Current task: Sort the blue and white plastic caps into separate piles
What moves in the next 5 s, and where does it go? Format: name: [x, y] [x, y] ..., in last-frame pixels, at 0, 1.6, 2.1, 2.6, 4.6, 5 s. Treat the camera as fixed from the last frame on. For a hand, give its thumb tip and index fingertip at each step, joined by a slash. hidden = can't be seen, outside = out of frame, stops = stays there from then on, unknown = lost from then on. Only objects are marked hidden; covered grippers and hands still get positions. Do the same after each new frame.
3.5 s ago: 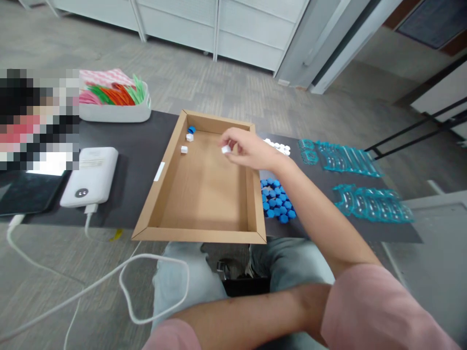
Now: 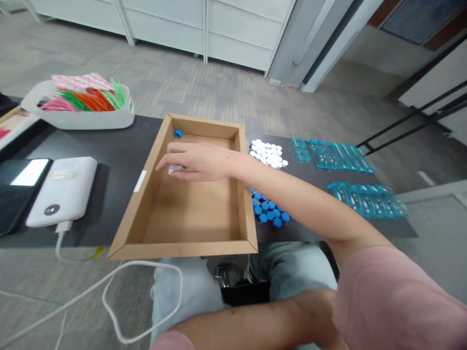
blue plastic cap: [178, 134] [176, 144] [171, 196] [297, 186] hidden hidden
right hand: [179, 174]/[167, 175] [182, 151]/[176, 144] [173, 198]/[171, 199] [294, 186]/[291, 183] [289, 204]/[291, 186] [253, 216]/[254, 186]

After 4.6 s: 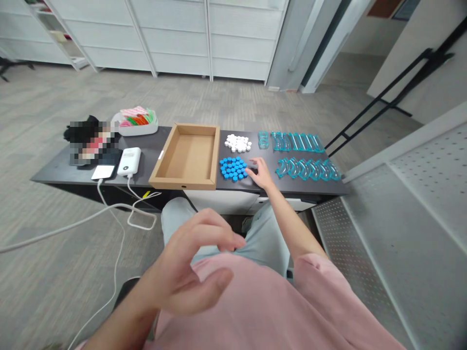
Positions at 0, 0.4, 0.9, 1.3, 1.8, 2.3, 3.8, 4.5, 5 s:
left hand: [229, 257]/[230, 244] [199, 232]/[206, 231] [201, 224]/[207, 228] [204, 213]/[207, 217] [197, 210]/[201, 211] [196, 209]/[192, 209] [194, 209]/[197, 212] stops
right hand: [244, 169]/[248, 160] [223, 178]/[224, 160] [223, 171]/[216, 162] [222, 177]/[213, 165] [257, 170]/[255, 164] [256, 172]/[255, 169] [265, 222]/[275, 210] [246, 198]/[248, 179] [235, 175]/[239, 161]

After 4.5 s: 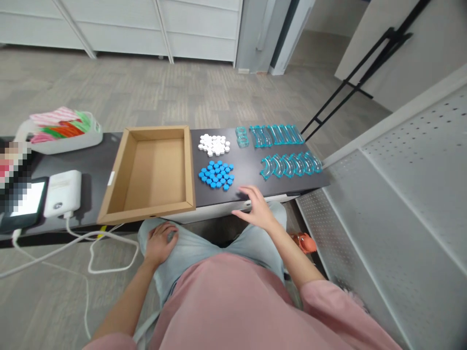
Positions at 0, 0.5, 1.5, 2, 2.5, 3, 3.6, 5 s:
handful of blue caps: hidden [226, 177] [229, 176] [229, 172] [231, 168] [202, 147] [147, 176] [147, 176]
right hand: [232, 212]/[233, 189] [217, 185]/[219, 167] [224, 177]/[222, 173] [225, 175]/[222, 171] [226, 169]/[222, 166] [198, 148]/[198, 144] [199, 168]/[196, 162] [209, 179]/[205, 169]

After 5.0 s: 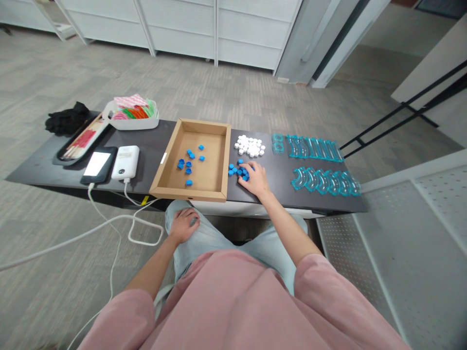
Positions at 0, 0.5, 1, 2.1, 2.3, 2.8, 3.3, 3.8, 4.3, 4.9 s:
blue plastic cap: hidden hidden hidden hidden hidden [238, 203] [235, 212] [208, 184] [209, 136] [209, 136]
handful of blue caps: [244, 173] [246, 172] [245, 173] [252, 166] [251, 166] [251, 171] [251, 171] [251, 171] [244, 171] [249, 165]
left hand: [199, 219]/[204, 224] [198, 219]/[203, 222] [198, 220]/[202, 222] [199, 221]/[204, 224] [200, 221]/[204, 225] [207, 220]/[208, 228] [240, 206]/[236, 210] [220, 185]/[226, 182] [218, 232]/[222, 238] [201, 215]/[204, 219]
right hand: [240, 177]/[238, 167] [241, 174]/[241, 171] [241, 174]/[243, 172] [247, 162]/[250, 162] [246, 162]/[248, 163] [253, 156]/[251, 159] [278, 172]/[271, 169] [258, 179]/[260, 172] [242, 175]/[241, 167] [251, 164]/[250, 168]

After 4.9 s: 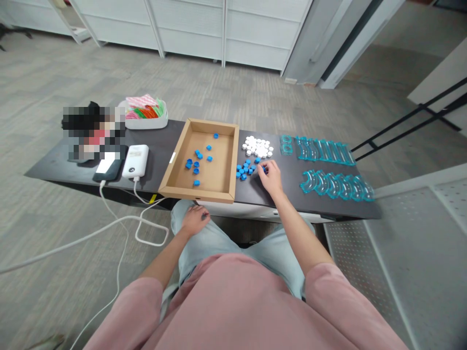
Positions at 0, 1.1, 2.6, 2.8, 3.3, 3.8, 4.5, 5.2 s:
handful of blue caps: [256, 166] [195, 169] hidden hidden hidden hidden hidden hidden
handful of blue caps: hidden [245, 173] [255, 167] [229, 166] [203, 173] hidden hidden hidden
few blue caps: hidden hidden hidden hidden hidden [239, 169] [222, 171] hidden
right hand: [259, 165]/[258, 169] [239, 183]/[239, 163] [248, 164]/[247, 165] [222, 166]/[220, 167] [245, 163]/[241, 158] [236, 172]/[232, 165] [218, 177]/[210, 164] [248, 160]/[252, 149]

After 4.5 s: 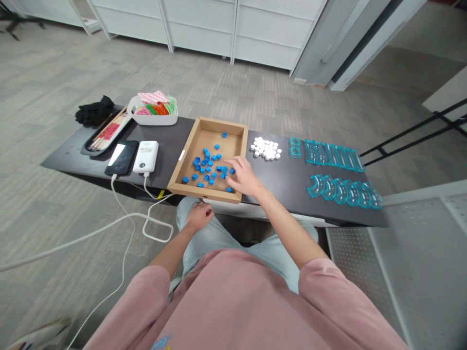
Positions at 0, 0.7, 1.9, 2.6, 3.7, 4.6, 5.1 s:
handful of white caps: hidden [265, 151] [261, 163] [228, 156] [210, 175] hidden hidden
few white caps: hidden hidden [248, 160] hidden [246, 161] [214, 166] [212, 171]
right hand: [227, 177]/[219, 163] [256, 161]/[260, 150] [258, 166]/[256, 161] [224, 159]/[223, 150] [243, 162]/[242, 159] [209, 153]/[209, 152] [261, 158]/[261, 152]

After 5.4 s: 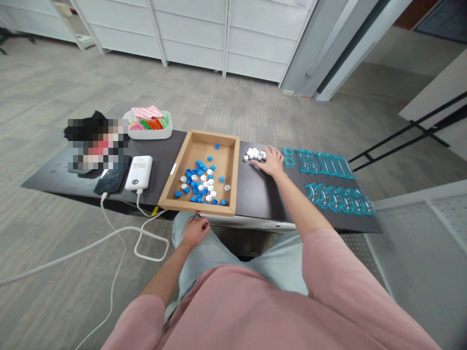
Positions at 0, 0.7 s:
handful of white caps: [261, 156] [261, 170]
right hand: [252, 162]/[261, 149] [255, 169]/[255, 170]

